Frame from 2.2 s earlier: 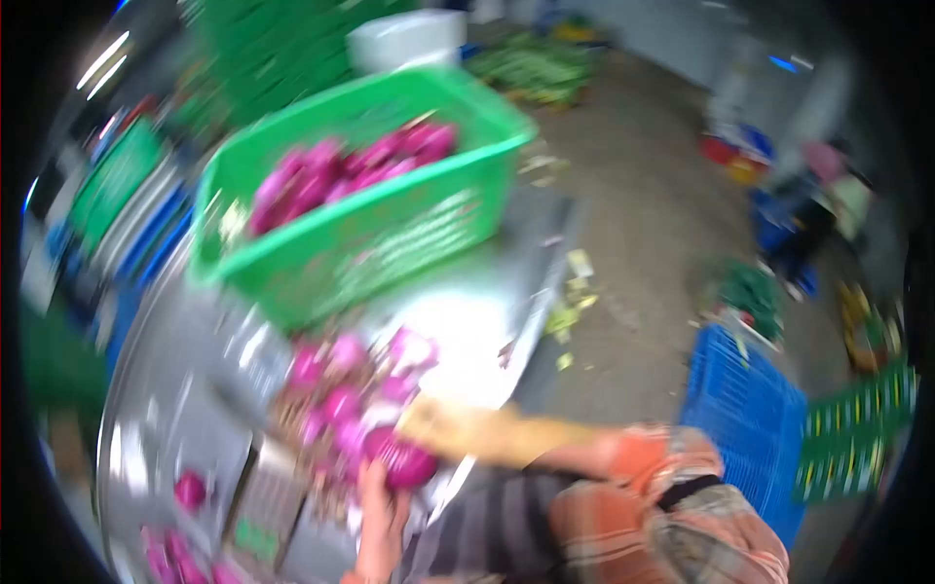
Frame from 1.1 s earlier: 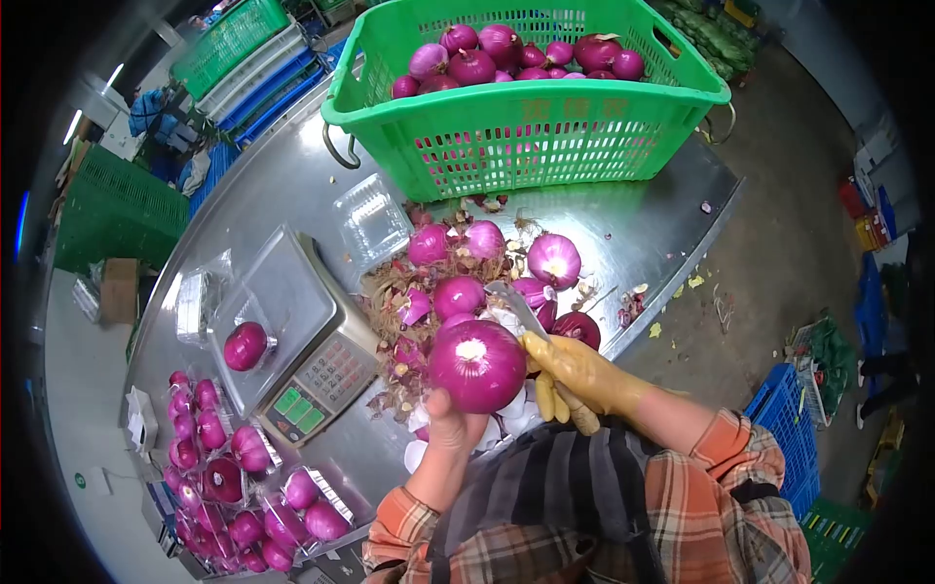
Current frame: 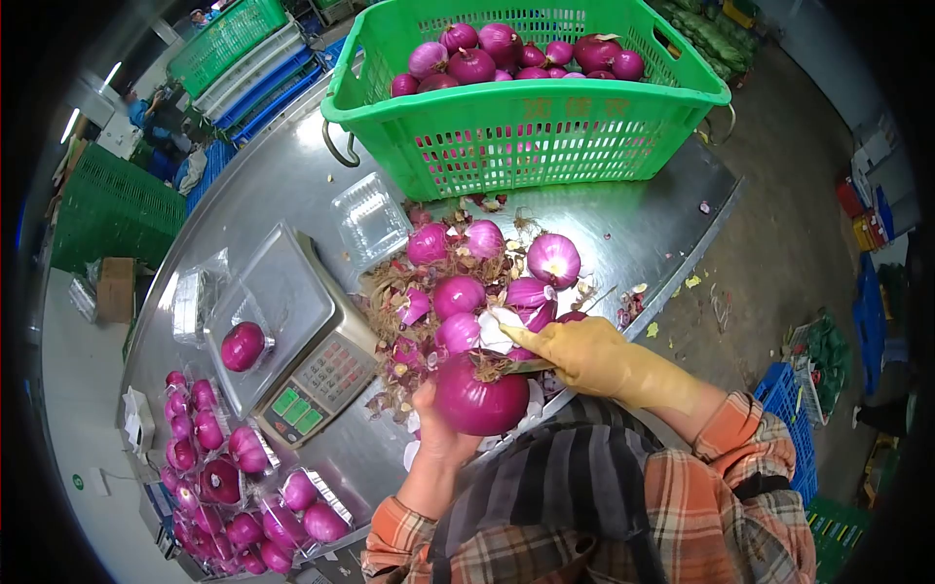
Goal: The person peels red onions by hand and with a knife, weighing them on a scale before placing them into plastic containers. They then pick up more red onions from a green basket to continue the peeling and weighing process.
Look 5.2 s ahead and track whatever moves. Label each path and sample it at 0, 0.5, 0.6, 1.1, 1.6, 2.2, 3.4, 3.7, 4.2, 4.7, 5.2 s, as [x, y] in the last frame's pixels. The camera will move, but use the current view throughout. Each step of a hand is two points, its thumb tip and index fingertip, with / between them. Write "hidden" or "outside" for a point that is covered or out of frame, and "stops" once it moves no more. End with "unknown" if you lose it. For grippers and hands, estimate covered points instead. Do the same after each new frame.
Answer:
large dark red onion: [481, 393] [475, 376] [488, 375] [480, 391] [440, 424] [204, 337] [225, 313] [225, 313] [225, 313] [231, 311] [239, 333]
curved knife with wooden handle: [544, 365] [566, 335] [552, 345] [552, 345] [531, 367] [509, 390] [466, 367] [393, 332] [242, 270] [241, 269] [249, 294]
bright magenta onion: [243, 346] [243, 346] [243, 346] [243, 346] [243, 346] [243, 346] [243, 346] [243, 346] [243, 346] [239, 358] [227, 392]
clear plastic tray: [248, 336] [248, 336] [248, 336] [248, 336] [248, 336] [248, 336] [248, 336] [248, 336] [248, 336] [246, 337] [245, 367]
left hand: [418, 379]/[474, 353] [495, 423]/[435, 339] [516, 422]/[446, 339] [431, 376]/[472, 356] [462, 464]/[395, 408] [204, 358]/[179, 327] [212, 436]/[211, 430] [231, 427]/[228, 416] [236, 391]/[231, 386] [233, 367]/[232, 374] [248, 393]/[226, 391]
right hand: [549, 360]/[507, 327] [544, 346]/[524, 330] [534, 355]/[510, 329] [505, 389]/[488, 348] [459, 395]/[459, 428] [485, 388]/[469, 396] [449, 376]/[440, 391] [379, 349]/[377, 363] [230, 282]/[238, 277] [237, 288]/[246, 290] [248, 317]/[244, 303]

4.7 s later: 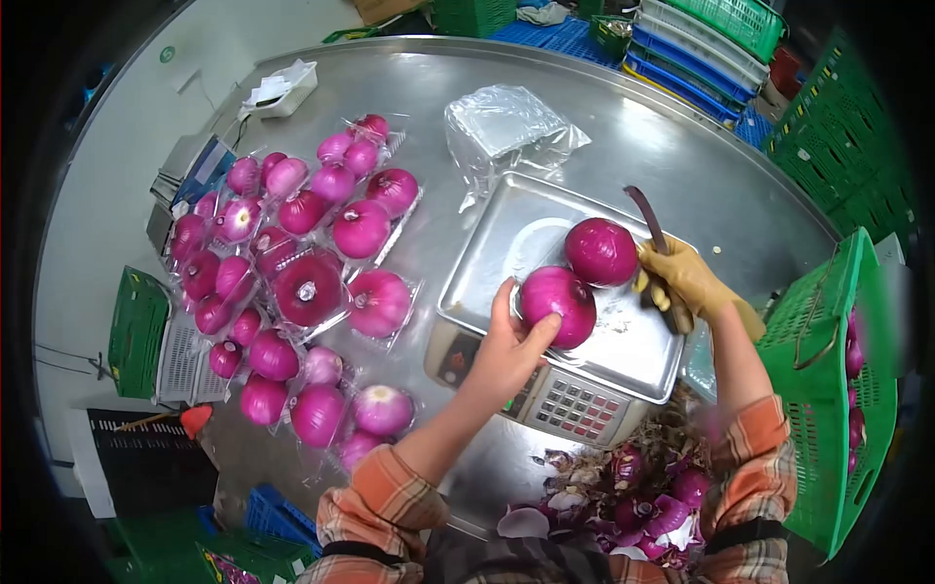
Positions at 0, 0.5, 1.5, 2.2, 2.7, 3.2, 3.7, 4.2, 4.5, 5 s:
large dark red onion: [600, 251] [620, 323] [243, 319] [264, 174] [269, 181] stops
curved knife with wooden handle: [662, 251] [694, 344] [299, 331] [294, 149] [326, 139] [636, 576] hidden hidden hidden outside
bright magenta onion: [557, 307] [537, 352] [193, 357] [229, 208] [216, 209] [215, 239] stops
clear plastic tray: [576, 289] [583, 358] [229, 367] [246, 197] [228, 196] [230, 223] stops
clear plastic tray: [717, 345] [717, 345] [717, 345] [717, 345] [717, 345] [717, 345] [704, 335] [686, 322] [672, 312] [584, 269]
left hand: [554, 319]/[509, 284] [553, 387]/[506, 316] [207, 372]/[190, 314] [229, 194]/[225, 193] [217, 205]/[205, 185] [576, 395]/[592, 382] unknown
right hand: [636, 252]/[631, 260] [668, 356]/[659, 313] [260, 356]/[278, 299] [287, 168]/[287, 173] [295, 151]/[308, 144] [615, 576]/[610, 551] unknown

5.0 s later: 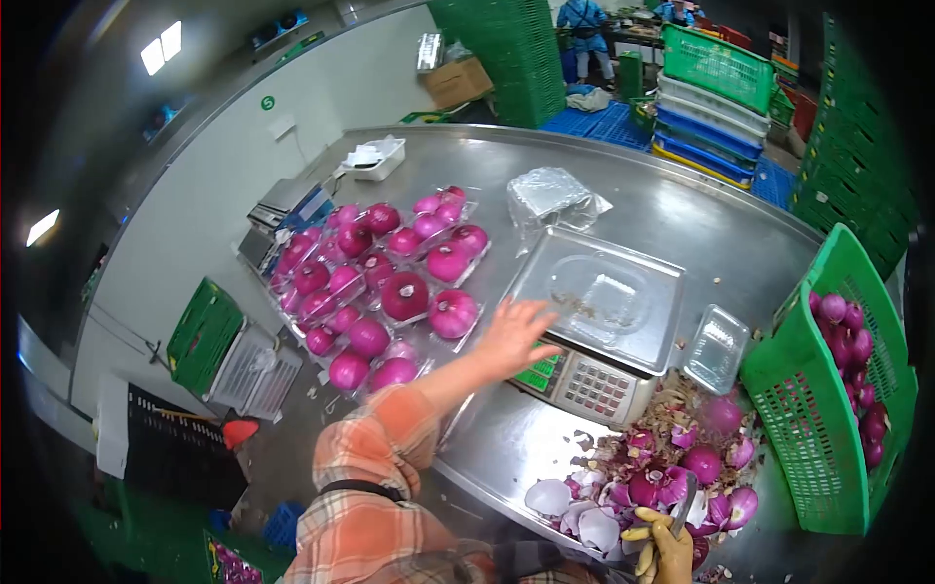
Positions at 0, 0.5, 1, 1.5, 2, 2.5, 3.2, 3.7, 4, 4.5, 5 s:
large dark red onion: [381, 219] [381, 219] [389, 220] [366, 199] [373, 206] [365, 201] [380, 217] stops
curved knife with wooden handle: [676, 527] [566, 476] [505, 447] [498, 448] [498, 448] [498, 448] [498, 448] [498, 448] [498, 448] [498, 448] [532, 463]
left hand: [553, 351]/[551, 314] [356, 243]/[344, 217] [378, 235]/[392, 206] [353, 187]/[369, 190] [355, 232]/[353, 209] [361, 204]/[366, 187] [364, 245]/[359, 213] [357, 243]/[348, 209] [350, 221]/[344, 193] [517, 336]/[539, 318] [555, 360]/[573, 340]
right hand: [662, 522]/[645, 516] [534, 458]/[520, 470] [475, 429]/[498, 429] [383, 216]/[393, 212] [356, 203]/[382, 192] [369, 189]/[382, 202] [368, 212]/[394, 201] [401, 180]/[404, 189] [480, 225]/[482, 231] [539, 488]/[548, 491] [543, 501]/[544, 491]

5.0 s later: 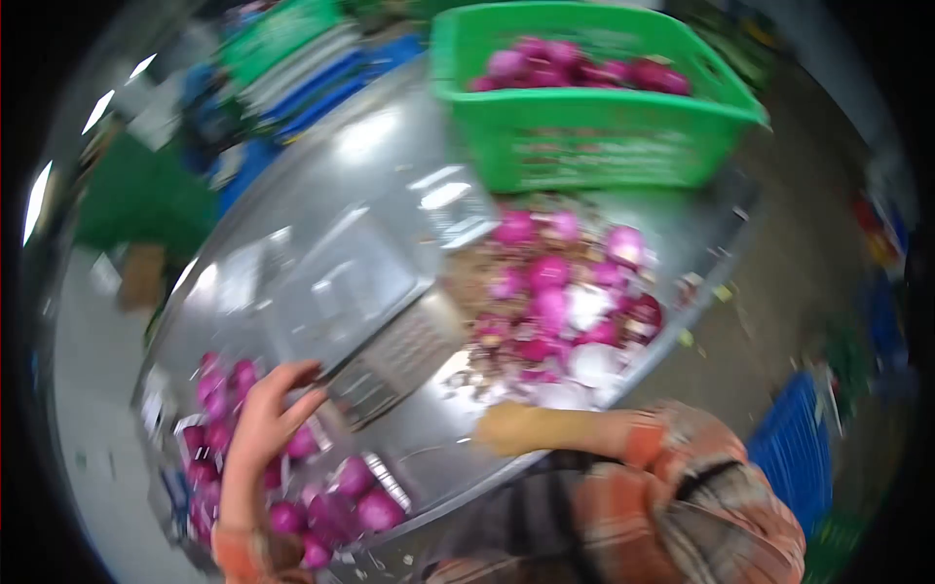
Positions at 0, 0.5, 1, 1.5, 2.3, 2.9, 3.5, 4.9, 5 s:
large dark red onion: [194, 439] [194, 439] [195, 433] [186, 459] [434, 442] [470, 443] [450, 426] [461, 432] [460, 441]
curved knife with wooden handle: [451, 442] [478, 416] [401, 424] [395, 428] [527, 435] [546, 401] [518, 429] [516, 423] [516, 431]
left hand: [321, 398]/[316, 368] [160, 458]/[157, 461] [202, 426]/[180, 425] [157, 463]/[171, 435] [382, 459]/[427, 399] [406, 425]/[467, 395] [404, 446]/[440, 387] [393, 430]/[459, 390] [400, 432]/[461, 391]
right hand: [497, 447]/[489, 440] [487, 438]/[474, 415] [413, 463]/[405, 443] [379, 438]/[387, 437] [522, 464]/[517, 437] [538, 431]/[538, 424] [510, 458]/[514, 445] [494, 470]/[505, 447] [489, 472]/[509, 454]

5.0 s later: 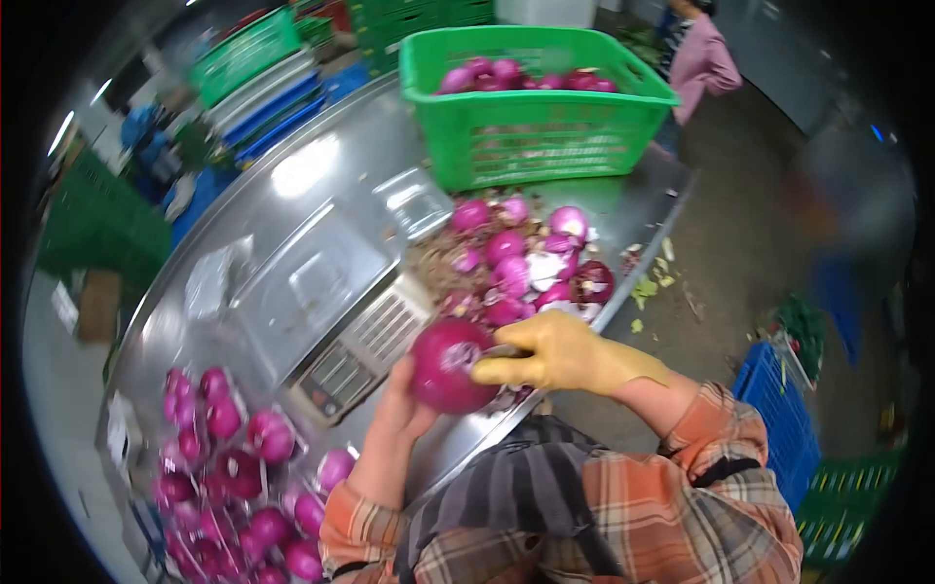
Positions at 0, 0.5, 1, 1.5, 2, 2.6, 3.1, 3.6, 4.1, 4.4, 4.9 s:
large dark red onion: [454, 366] [410, 360] [380, 381] [356, 409] [370, 394] [635, 274] [632, 249] [628, 224] [533, 267] [468, 328] [356, 382]
curved knife with wooden handle: [504, 352] [460, 359] [430, 388] [401, 371] [419, 370] hidden hidden hidden [599, 255] [514, 299] [449, 322]
left hand: [400, 353]/[447, 327] [379, 371]/[395, 329] [349, 391]/[365, 353] [311, 440]/[327, 376] [347, 426]/[340, 359] [626, 270]/[614, 245] unknown
right hand: [490, 381]/[504, 366] [454, 409]/[478, 370] [432, 436]/[441, 408] [394, 425]/[420, 373] [411, 414]/[424, 376] [682, 321]/[663, 334] unknown

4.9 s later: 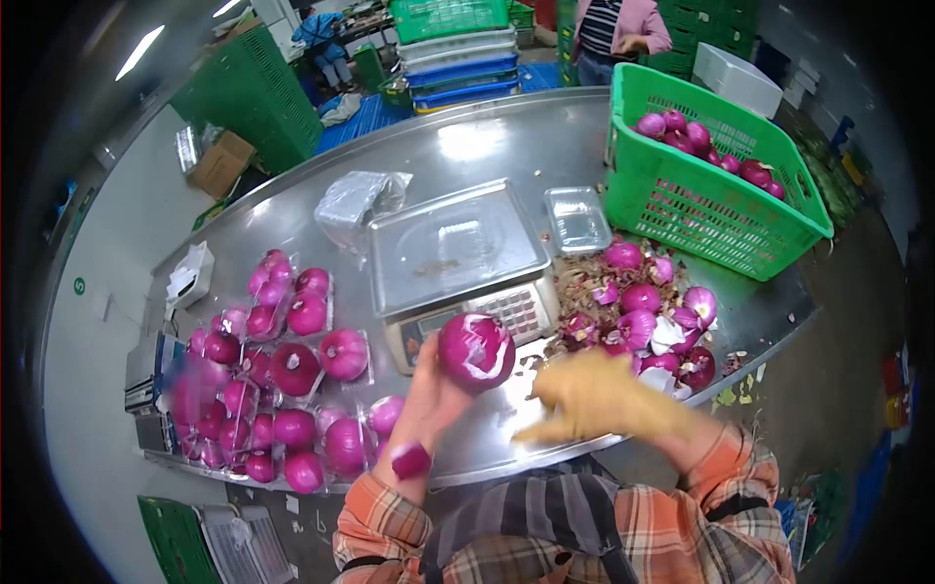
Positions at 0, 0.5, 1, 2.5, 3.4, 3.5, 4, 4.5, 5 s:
large dark red onion: [476, 352] [478, 360] [523, 348] [507, 348] [515, 342] [517, 349] [518, 353] [532, 362] [500, 342]
curved knife with wooden handle: [590, 342] [529, 334] [569, 348] [554, 328] [567, 338] [567, 326] [567, 344] [567, 375] [566, 408]
left hand: [435, 330]/[472, 317] [435, 325]/[491, 326] [509, 330]/[526, 315] [478, 325]/[514, 318] [486, 325]/[523, 316] [490, 329]/[527, 323] [501, 324]/[530, 326] [509, 327]/[528, 332] [448, 314]/[500, 302]
right hand: [522, 445]/[542, 402] [519, 376]/[541, 344] [544, 377]/[571, 357] [543, 373]/[574, 336] [558, 386]/[566, 348] [559, 375]/[572, 335] [549, 377]/[585, 354] [550, 469]/[592, 439] [556, 326]/[541, 375]

